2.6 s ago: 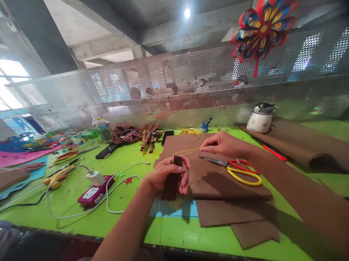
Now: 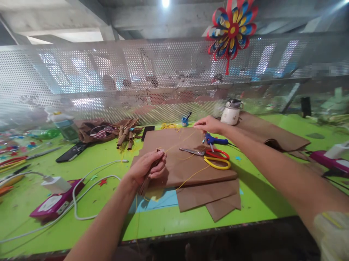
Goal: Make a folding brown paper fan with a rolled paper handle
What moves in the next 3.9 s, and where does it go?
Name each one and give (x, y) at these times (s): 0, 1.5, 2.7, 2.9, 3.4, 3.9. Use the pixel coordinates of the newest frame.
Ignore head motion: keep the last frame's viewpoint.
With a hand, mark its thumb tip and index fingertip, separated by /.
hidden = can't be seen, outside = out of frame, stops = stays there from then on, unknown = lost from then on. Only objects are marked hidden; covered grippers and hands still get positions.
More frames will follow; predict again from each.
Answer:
pleated brown paper bundle: (149, 175) (150, 194) (97, 172) (131, 168) (169, 165) (177, 161)
yellow string: (180, 141) (186, 142) (160, 168) (94, 202) (192, 203) (141, 167)
left hand: (164, 153)/(165, 162) (173, 160)/(175, 169) (15, 155)/(49, 164) (80, 147)/(101, 155) (139, 146)/(150, 151) (98, 153)/(98, 150)
right hand: (195, 128)/(195, 128) (208, 88)/(209, 108) (218, 162)/(210, 166) (221, 147)/(218, 146) (172, 179)/(162, 164) (191, 169)/(199, 173)

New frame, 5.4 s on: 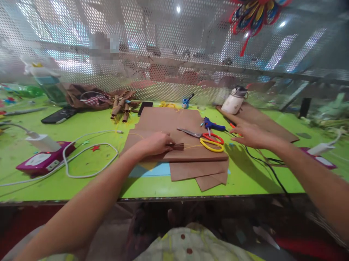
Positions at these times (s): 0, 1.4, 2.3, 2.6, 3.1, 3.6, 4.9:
pleated brown paper bundle: (174, 146) (164, 130) (156, 118) (169, 120) (169, 136) (172, 145) (169, 149)
yellow string: (194, 147) (131, 137) hidden hidden (134, 155) (187, 137) (184, 136)
brown paper sheet: (197, 170) (233, 99) (172, 162) (167, 149) (183, 148) (180, 145) (174, 141)
left hand: (173, 147)/(176, 148) (165, 131)/(164, 137) (158, 120)/(158, 123) (168, 124)/(170, 125) (167, 139)/(169, 142) (171, 148)/(174, 145) (167, 149)/(169, 150)
right hand: (227, 139)/(226, 137) (228, 119)/(223, 119) (196, 169)/(191, 171) (184, 151)/(186, 153) (193, 135)/(192, 142) (201, 144)/(194, 145) (181, 160)/(182, 158)

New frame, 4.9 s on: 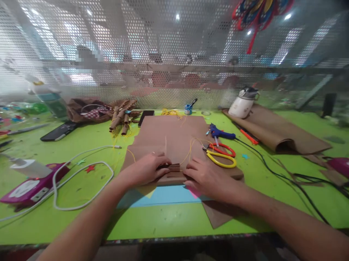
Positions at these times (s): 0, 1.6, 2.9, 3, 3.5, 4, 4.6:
pleated brown paper bundle: (172, 168) (168, 154) (160, 140) (160, 139) (156, 137) (158, 140) (166, 143)
yellow string: (189, 152) (190, 144) (124, 155) stops
brown paper sheet: (177, 158) (184, 159) (206, 169) (216, 158) (201, 178) (181, 185) (187, 162)
left hand: (170, 169)/(173, 168) (164, 160)/(166, 159) (157, 149)/(159, 145) (157, 148)/(159, 145) (155, 146)/(156, 142) (157, 148)/(157, 145) (164, 151)/(165, 147)
right hand: (186, 182)/(188, 179) (218, 161)/(211, 159) (203, 145)/(200, 145) (209, 139)/(207, 140) (173, 155)/(172, 136) (188, 164)/(190, 158) (195, 153)/(192, 148)

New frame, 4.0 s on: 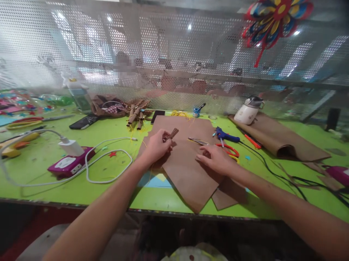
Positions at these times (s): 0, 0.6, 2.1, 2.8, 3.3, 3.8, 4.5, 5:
pleated brown paper bundle: (172, 134) (180, 136) (185, 160) (185, 159) (184, 164) (181, 162) (180, 160) (180, 159)
yellow string: (145, 144) (146, 141) (202, 146) (199, 144) (200, 144) (195, 145) stops
brown paper sheet: (190, 174) (194, 157) (188, 153) stops
blue hot glue gun: (227, 136) (227, 136) (227, 136) (227, 136) (227, 136) (227, 136) (227, 136) (220, 132)
left hand: (170, 141)/(171, 139) (178, 142)/(179, 139) (179, 160)/(181, 162) (180, 161)/(180, 163) (178, 164)/(179, 165) (174, 164)/(175, 164) (179, 159)/(177, 162) (177, 160)/(177, 162)
right hand: (197, 156)/(198, 152) (202, 149)/(200, 145) (199, 167)/(197, 173) (194, 168)/(192, 170) (192, 167)/(192, 171) (192, 168)/(192, 173) (202, 162)/(197, 156) (225, 129)/(225, 127)

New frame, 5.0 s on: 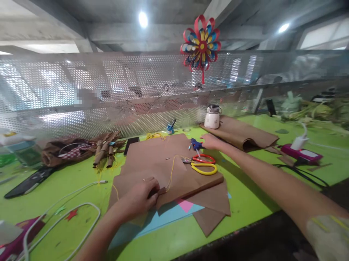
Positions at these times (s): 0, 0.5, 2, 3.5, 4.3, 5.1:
blue hot glue gun: (197, 145) hidden (186, 173) stops
left hand: (157, 194)/(157, 196) (159, 191)/(158, 195) (159, 195)/(158, 196) (159, 190)/(159, 192) (157, 186)/(155, 189) (157, 192)/(157, 191)

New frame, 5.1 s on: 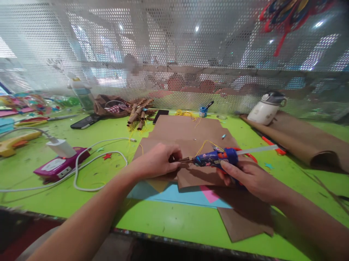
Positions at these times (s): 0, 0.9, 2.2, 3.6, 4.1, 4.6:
yellow string: (202, 147) (202, 148) (204, 145) (201, 149) (201, 151) (209, 144)
brown paper sheet: (187, 154) (187, 154) (187, 154) (187, 154) (187, 154) (193, 164)
blue hot glue gun: (219, 158) (221, 157) (224, 152) (258, 133) (254, 141) (276, 144)
right hand: (221, 164)/(224, 180) (223, 166)/(232, 182) (226, 159)/(226, 174) (257, 140)/(257, 138) (256, 141)/(248, 137) (202, 165)/(200, 165)

